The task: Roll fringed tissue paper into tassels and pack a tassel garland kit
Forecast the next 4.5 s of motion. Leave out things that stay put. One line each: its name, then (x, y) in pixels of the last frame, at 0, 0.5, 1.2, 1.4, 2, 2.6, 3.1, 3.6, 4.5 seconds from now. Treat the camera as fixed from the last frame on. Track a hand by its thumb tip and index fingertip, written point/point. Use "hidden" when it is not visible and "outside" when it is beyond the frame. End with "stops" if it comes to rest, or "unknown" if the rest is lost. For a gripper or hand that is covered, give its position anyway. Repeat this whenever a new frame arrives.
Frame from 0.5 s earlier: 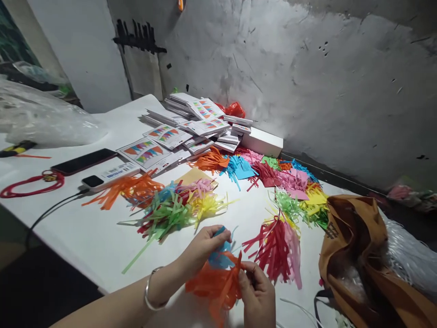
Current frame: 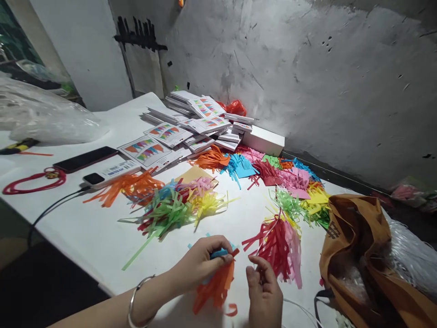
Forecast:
blue tissue tassel: (218, 257) (191, 225) (179, 256) (174, 257) (182, 294) (185, 278) (188, 264) (188, 263) (202, 271)
orange tissue tassel: (216, 284) (190, 264) (195, 266) (194, 264) (211, 297) (219, 287) (220, 276) (218, 260) (216, 288)
needle with white string: (255, 266) (254, 264) (253, 262) (253, 262) (252, 260) (236, 275) (233, 287) (236, 267) (244, 263)
left hand: (234, 260)/(232, 263) (193, 227)/(196, 232) (200, 225)/(202, 233) (191, 218)/(195, 228) (225, 276)/(230, 283) (226, 273)/(231, 279) (225, 284)/(233, 282) (229, 286)/(234, 293) (224, 266)/(230, 270)
right hand: (245, 265)/(245, 257) (256, 268)/(253, 270) (206, 263)/(200, 263) (210, 267)/(205, 271) (253, 279)/(252, 263) (239, 294)/(233, 278) (237, 291)/(229, 297) (236, 276)/(230, 284) (247, 271)/(241, 269)

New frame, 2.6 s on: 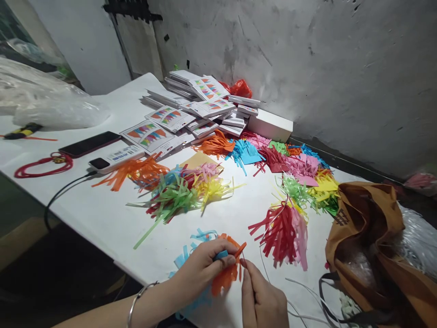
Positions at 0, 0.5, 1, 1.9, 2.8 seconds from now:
blue tissue tassel: (193, 260) (196, 247) (196, 246) (210, 254) (194, 284)
orange tissue tassel: (227, 269) (227, 259) (225, 244) (224, 270) (218, 288)
needle with white string: (243, 258) (240, 269) (244, 250) (251, 247) (236, 247)
left hand: (234, 256)/(238, 261) (233, 266)/(240, 264) (237, 269)/(242, 274) (232, 250)/(237, 254) (223, 246)/(228, 256)
right hand: (247, 276)/(240, 260) (244, 273)/(237, 277) (244, 260)/(237, 266) (255, 255)/(248, 253) (243, 263)/(235, 253)

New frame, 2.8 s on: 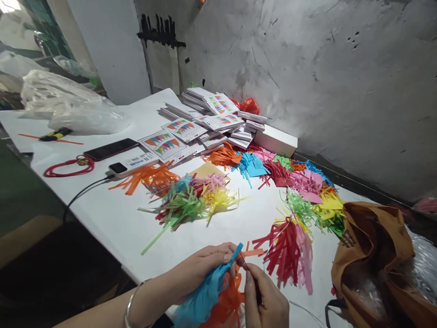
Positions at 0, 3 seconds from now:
blue tissue tassel: (204, 295) (206, 307)
needle with white string: (244, 261) (243, 270)
left hand: (233, 258)/(237, 269) (245, 277)/(236, 287)

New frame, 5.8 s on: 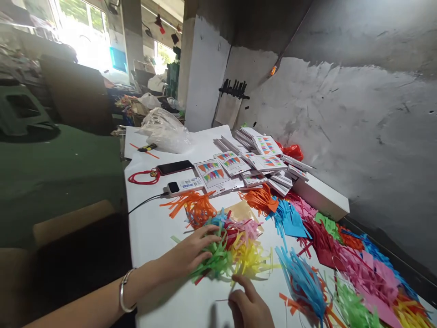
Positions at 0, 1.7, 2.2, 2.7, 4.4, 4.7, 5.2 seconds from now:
green tissue tassel: (215, 258) outside outside outside outside outside outside
yellow tissue tassel: (249, 258) (249, 258) (249, 258) (249, 258) (249, 258) (249, 258) outside
needle with white string: (233, 282) hidden hidden (267, 324) (252, 287) (249, 276) (266, 297)
left hand: (207, 252)/(222, 244) outside/(259, 319) (256, 327)/(258, 319) outside (248, 310)/(252, 306) (235, 271)/(241, 267) (258, 292)/(259, 293)

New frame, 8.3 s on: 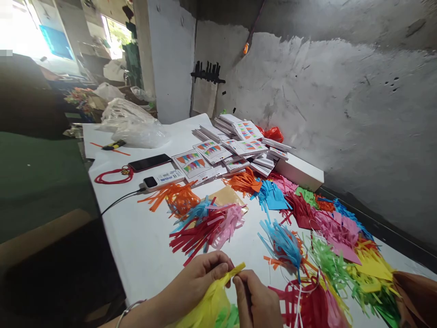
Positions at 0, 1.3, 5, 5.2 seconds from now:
yellow tissue tassel: (208, 304) (208, 315) (270, 290) (270, 290)
pink tissue tassel: (228, 223) (228, 223) (213, 321) (212, 323)
needle with white string: (236, 275) (247, 259) (255, 285) (252, 274)
left hand: (235, 267)/(233, 276) (229, 279)/(245, 283) (254, 285)/(249, 278) (257, 291)/(251, 286)
right hand: (238, 279)/(231, 289) (250, 265)/(247, 270) (259, 297)/(252, 300) (257, 291)/(254, 291)

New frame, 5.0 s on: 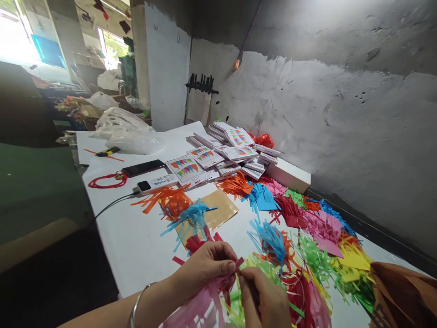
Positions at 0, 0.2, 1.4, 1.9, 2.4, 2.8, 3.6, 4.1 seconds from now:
pink tissue tassel: (201, 306) (200, 308) (226, 319) stops
dark red tissue tassel: (199, 245) (199, 245) (204, 253) (200, 301) (188, 292) (192, 289) (187, 300) (198, 309)
needle with white string: (238, 268) (236, 260) (287, 258) (249, 258) (219, 258) (219, 258) (220, 269) hidden
left hand: (237, 266)/(234, 264) (238, 270)/(235, 270) (222, 261)/(223, 264) (218, 283)/(222, 283) (209, 253)/(207, 261) (211, 252)/(210, 262) (217, 266)/(214, 271) (223, 298)/(224, 301)
right hand: (241, 276)/(235, 281) (239, 272)/(238, 275) (289, 267)/(287, 265) unknown

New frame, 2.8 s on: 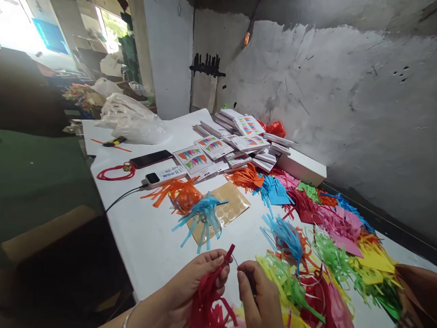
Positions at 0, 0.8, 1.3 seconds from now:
dark red tissue tassel: (208, 297) (204, 310) (216, 317)
needle with white string: (236, 261) (237, 274) hidden
left hand: (228, 256)/(227, 266) (236, 273)/(231, 275) (241, 305)/(243, 308)
right hand: (241, 271)/(235, 277) (239, 272)/(237, 269) (278, 261)/(271, 262)

